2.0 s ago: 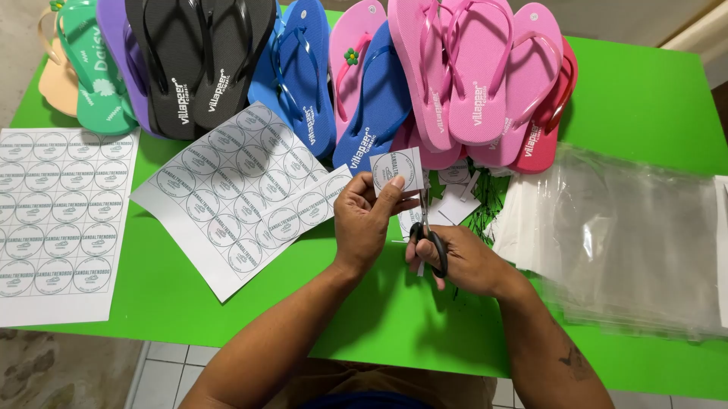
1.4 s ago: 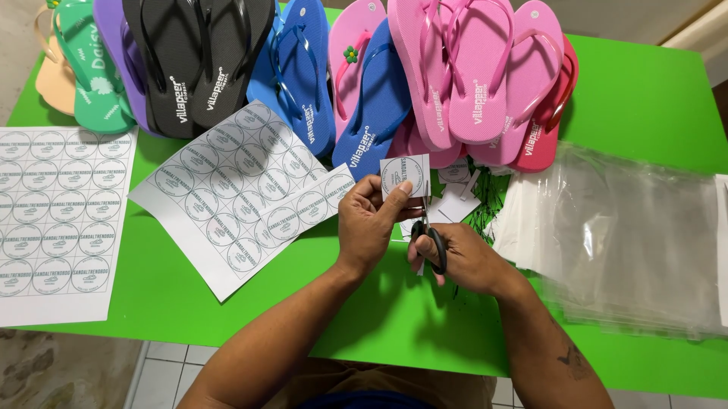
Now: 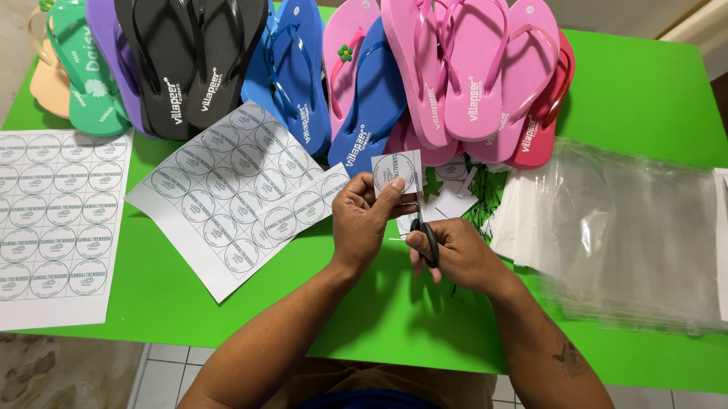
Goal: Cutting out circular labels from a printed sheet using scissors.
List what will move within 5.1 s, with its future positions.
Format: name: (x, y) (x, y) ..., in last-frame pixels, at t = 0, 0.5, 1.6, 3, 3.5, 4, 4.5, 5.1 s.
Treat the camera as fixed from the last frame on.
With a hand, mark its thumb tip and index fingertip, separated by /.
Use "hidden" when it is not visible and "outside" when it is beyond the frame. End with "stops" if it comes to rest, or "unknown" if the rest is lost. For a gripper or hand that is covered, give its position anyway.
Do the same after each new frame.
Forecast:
single square paper label: (396, 174) (395, 172) (396, 183) (396, 189) (396, 190) (395, 190) (392, 191) (397, 198)

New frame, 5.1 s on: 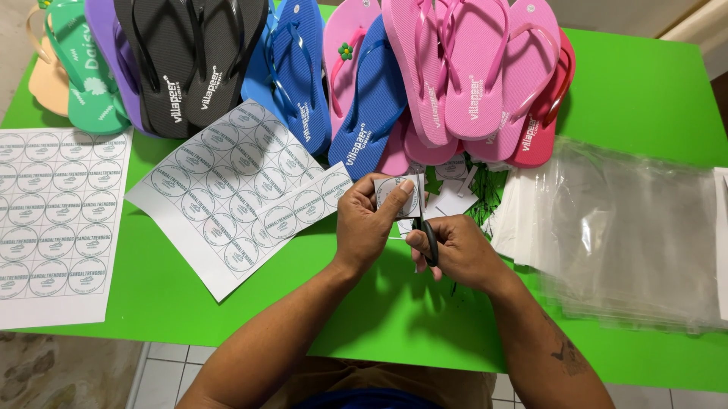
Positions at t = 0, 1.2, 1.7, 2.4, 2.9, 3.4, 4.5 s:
black-handled scissors: (422, 224) (479, 192) (486, 188) (470, 186) (473, 191) (464, 190) (447, 199)
single square paper label: (397, 197) (403, 193) (425, 185) (415, 197) (411, 194) (411, 194) hidden
strip of round labels: (305, 204) (305, 204) (305, 204) (305, 204) (342, 189) (354, 188) (396, 204)
partly cut label sheet: (222, 193) (222, 193) (222, 193) (222, 193) (222, 193) (235, 228) (236, 228)
left hand: (408, 185)/(402, 189) (414, 183)/(409, 185) (367, 176)/(361, 160) (412, 191)/(412, 184) (359, 209)/(335, 158) (365, 193)/(349, 151) (417, 233)/(396, 167)
right hand: (404, 230)/(414, 260) (477, 181)/(444, 197) (443, 191)/(467, 180) (427, 194)/(448, 180) (435, 192)/(465, 177) (427, 201)/(453, 183) (412, 204)/(438, 188)

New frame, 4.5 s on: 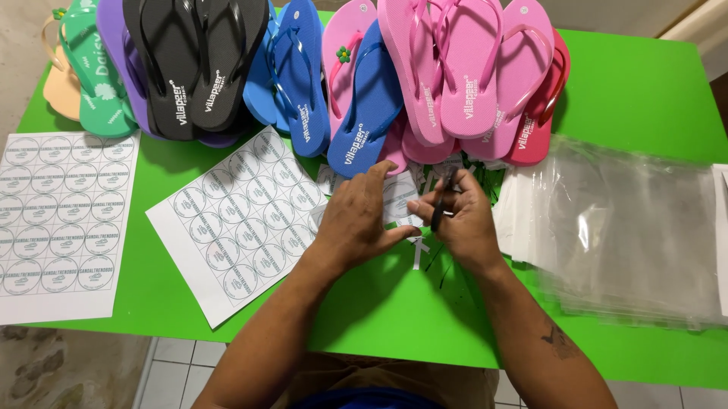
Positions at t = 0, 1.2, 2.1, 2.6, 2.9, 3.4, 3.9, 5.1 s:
black-handled scissors: (444, 197) (489, 183) (415, 227) stops
strip of round labels: (392, 200) (395, 173) (374, 161) (384, 169) (385, 169) (386, 169) (384, 168) (379, 169)
left hand: (414, 229)/(393, 165) (417, 187)/(411, 188) (393, 170)/(389, 164) (402, 179)/(397, 172) (403, 180)/(398, 173) (403, 181)/(399, 173) (402, 178)/(399, 171) (400, 172)/(401, 172)
right hand: (409, 201)/(435, 186) (454, 178)/(482, 173) (401, 232)/(404, 258) (401, 228)/(406, 258) (400, 227)/(406, 258) (400, 227)/(406, 259) (399, 226)/(407, 260) (393, 229)/(406, 263)

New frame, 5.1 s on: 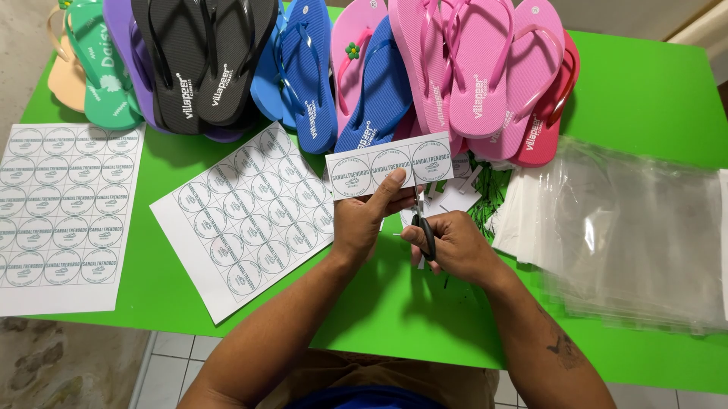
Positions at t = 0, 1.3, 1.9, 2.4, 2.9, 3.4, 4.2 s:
strip of round labels: (389, 166) (392, 170) (395, 175) (396, 175) (395, 175) (400, 182) (400, 182)
left hand: (409, 170)/(409, 170) (410, 176)/(408, 180) (413, 176)/(407, 171) (414, 177)/(407, 168) (414, 178)/(405, 169) (414, 185)/(403, 172) (416, 184)/(404, 170)

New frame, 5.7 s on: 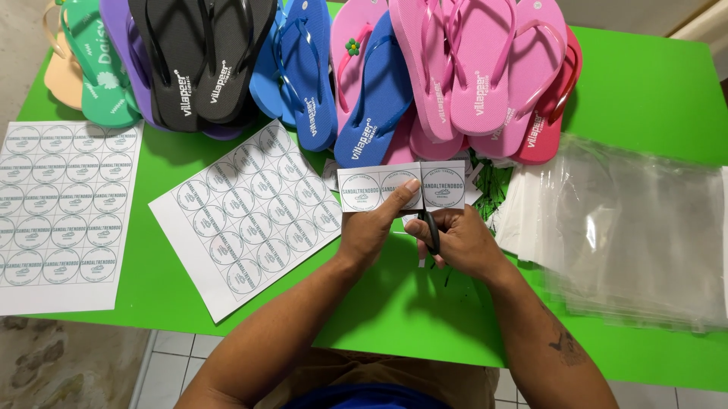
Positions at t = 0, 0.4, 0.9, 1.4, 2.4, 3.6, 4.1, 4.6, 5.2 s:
black-handled scissors: (428, 216) (423, 225) (497, 183) (496, 183) (456, 195) (422, 220) stops
strip of round labels: (389, 186) (347, 163) (371, 179) (306, 193) stops
single square paper label: (444, 184) (403, 157) (441, 189) (439, 176) (403, 167) (399, 166) stops
left hand: (421, 181)/(410, 169) (383, 163)/(376, 159) (412, 177)/(409, 180) (348, 160)/(385, 183) (413, 175)/(404, 183) (409, 174)/(400, 184) stops
right hand: (404, 220)/(419, 253) (407, 234)/(421, 260) (451, 181)/(477, 170) (450, 182)/(473, 169) (445, 192)/(426, 205) (406, 221)/(410, 255) stops

